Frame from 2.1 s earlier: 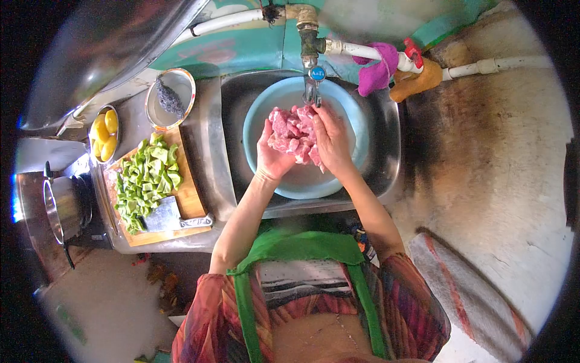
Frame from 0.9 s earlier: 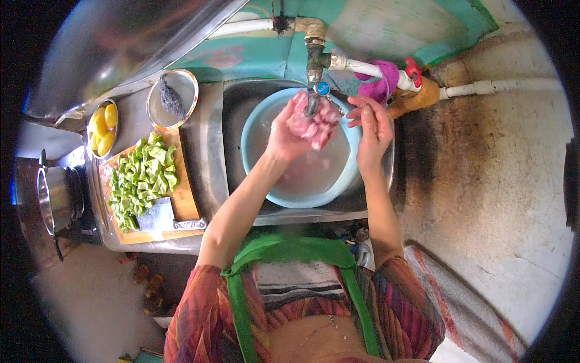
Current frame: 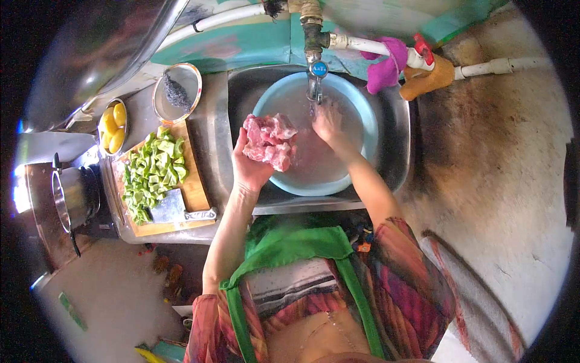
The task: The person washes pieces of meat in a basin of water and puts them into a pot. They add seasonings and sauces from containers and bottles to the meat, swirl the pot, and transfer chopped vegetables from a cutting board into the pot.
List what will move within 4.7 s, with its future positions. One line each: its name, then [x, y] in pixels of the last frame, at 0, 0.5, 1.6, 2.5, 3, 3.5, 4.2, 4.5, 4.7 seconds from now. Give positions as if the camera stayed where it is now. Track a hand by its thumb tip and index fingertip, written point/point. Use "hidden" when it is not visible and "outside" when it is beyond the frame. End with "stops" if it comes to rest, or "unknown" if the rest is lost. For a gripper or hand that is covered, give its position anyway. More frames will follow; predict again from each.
handful of raw meat pieces: [269, 141] [263, 159] [182, 241] hidden hidden hidden hidden hidden hidden
handful of raw meat pieces: hidden hidden [319, 165] [309, 149] [274, 162] [286, 158] [282, 155] [287, 158] [277, 149]
left hand: [243, 127]/[268, 117] [237, 146]/[257, 134] [160, 233]/[164, 224] [87, 228]/[98, 219] [259, 138]/[283, 147] [283, 141]/[296, 141] [263, 136]/[283, 130] [267, 134]/[294, 139] [264, 125]/[293, 132]
right hand: [316, 116]/[318, 97] [310, 126]/[314, 120] [310, 148]/[312, 150] [322, 133]/[306, 137] [293, 148]/[297, 128] [310, 135]/[309, 116] [311, 133]/[310, 125] [301, 127]/[300, 119] [275, 151]/[276, 134]

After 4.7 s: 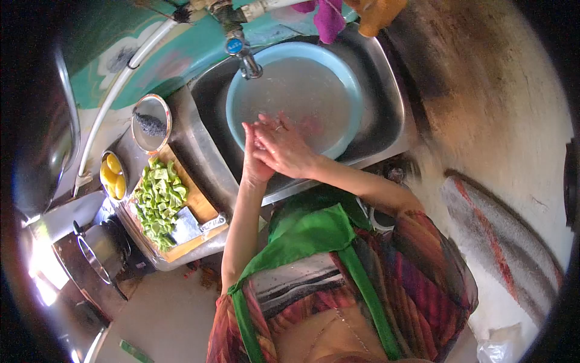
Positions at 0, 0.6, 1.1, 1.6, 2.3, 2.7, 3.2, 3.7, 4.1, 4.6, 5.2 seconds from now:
handful of raw meat pieces: [261, 142] [247, 157] [258, 149] [253, 140] [234, 169] [243, 170] [252, 157] [253, 131] [254, 92] [267, 82] [245, 96]
metal faucet lever: [254, 65] [254, 65] [254, 65] [254, 65] [254, 65] [254, 65] [254, 65] [254, 65] [252, 60] [276, 53] [282, 55]
left hand: [241, 123]/[272, 120] [222, 142]/[245, 130] [228, 141]/[257, 125] [237, 125]/[247, 110] [210, 160]/[223, 145] [224, 157]/[236, 145] [231, 144]/[249, 131] [238, 106]/[248, 101] [233, 74]/[249, 63] [252, 57]/[265, 57] [224, 77]/[243, 67]
right hand: [260, 145]/[256, 128] [289, 149]/[278, 130] [289, 98]/[278, 111] [261, 122]/[256, 104] [267, 133]/[262, 119] [290, 148]/[284, 139] [286, 119]/[279, 116] [257, 139]/[242, 126] [238, 60]/[235, 32] [274, 60]/[267, 50] [301, 64]/[294, 53]

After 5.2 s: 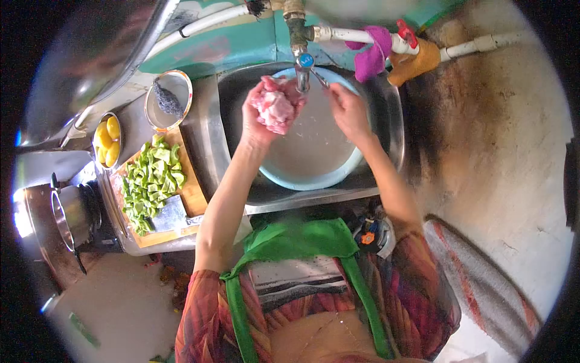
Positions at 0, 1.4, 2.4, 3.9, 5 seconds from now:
handful of raw meat pieces: [276, 105] [231, 185] [245, 191] [255, 199] [121, 276]
metal faucet lever: [319, 79] [306, 81] [306, 81] [306, 81] hidden
left hand: [263, 82]/[284, 78] [207, 166]/[227, 155] [220, 168]/[249, 159] [234, 175]/[255, 168] [111, 265]/[111, 262]
right hand: [334, 93]/[331, 81] [280, 154]/[277, 143] [307, 160]/[297, 149] [330, 120]/[320, 120] [114, 269]/[114, 262]

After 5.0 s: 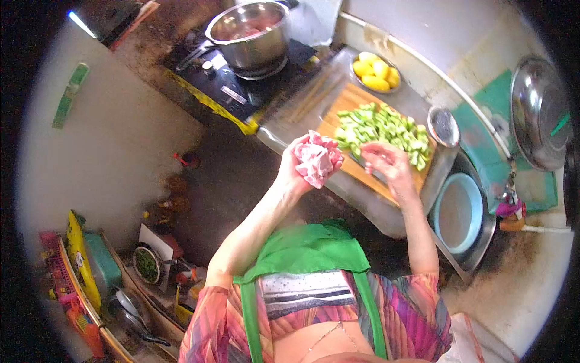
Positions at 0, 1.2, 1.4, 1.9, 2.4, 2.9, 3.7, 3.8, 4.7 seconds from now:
handful of raw meat pieces: [316, 159] [215, 16] [222, 25] [229, 21] [231, 26] stops
round gold stove knob: [218, 63] [218, 63] [218, 63] [218, 63] [218, 63] [218, 63] [199, 67] [198, 66] [187, 64]
left hand: [307, 133]/[325, 136] outside outside [136, 53]/[144, 53] [140, 74]/[140, 82] [147, 101]/[147, 96] [186, 61]/[184, 53] [186, 60]/[185, 52] [192, 58]/[190, 56]
right hand: [369, 158]/[364, 150] [238, 5]/[239, 2] [217, 12]/[219, 8] [219, 41]/[227, 38] outside [267, 193]/[271, 193] [213, 237]/[210, 238] [218, 230]/[214, 231] [230, 192]/[233, 191]

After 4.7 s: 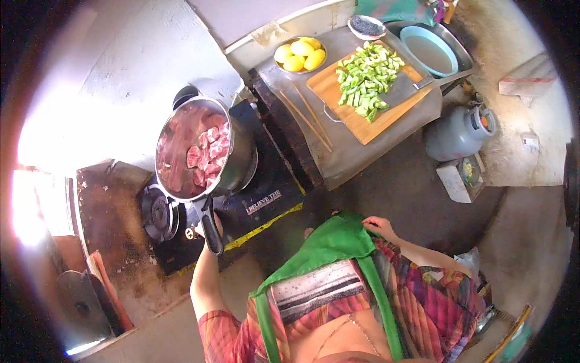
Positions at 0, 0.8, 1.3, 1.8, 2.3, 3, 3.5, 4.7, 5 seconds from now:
right hand: [365, 225]/[363, 223] [363, 232]/[362, 228] [359, 238]/[358, 235] [360, 242]/[359, 239] [366, 241]/[364, 241] [373, 244]/[370, 244] [374, 248]/[371, 248] [365, 256]/[363, 256] [364, 256]/[362, 256]

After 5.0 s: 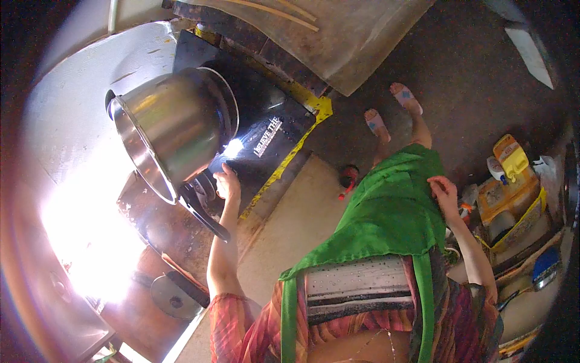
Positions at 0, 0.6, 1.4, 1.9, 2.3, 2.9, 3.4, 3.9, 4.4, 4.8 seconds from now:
clear seasoning container with white granules: hidden hidden hidden hidden hidden hidden [246, 344] [246, 344] [226, 326] [193, 283]
small white seasoning spoon: hidden hidden hidden hidden hidden hidden hidden hidden [235, 333] [183, 305]
left hand: [224, 162]/[220, 175] [224, 161]/[219, 175] [224, 159]/[221, 175] [224, 160]/[221, 175] [225, 162]/[220, 175] [319, 227]/[325, 227] [290, 297]/[292, 291] [249, 353]/[246, 345] [240, 338]/[242, 333] [214, 303]/[219, 298]
right hand: [432, 183]/[430, 182] [436, 181]/[433, 180] [439, 180]/[435, 180] [440, 179]/[436, 180] [445, 177]/[441, 177] [477, 149]/[475, 141] [367, 118]/[373, 119] [278, 255]/[278, 252] [241, 332]/[226, 336] [187, 303]/[181, 308]

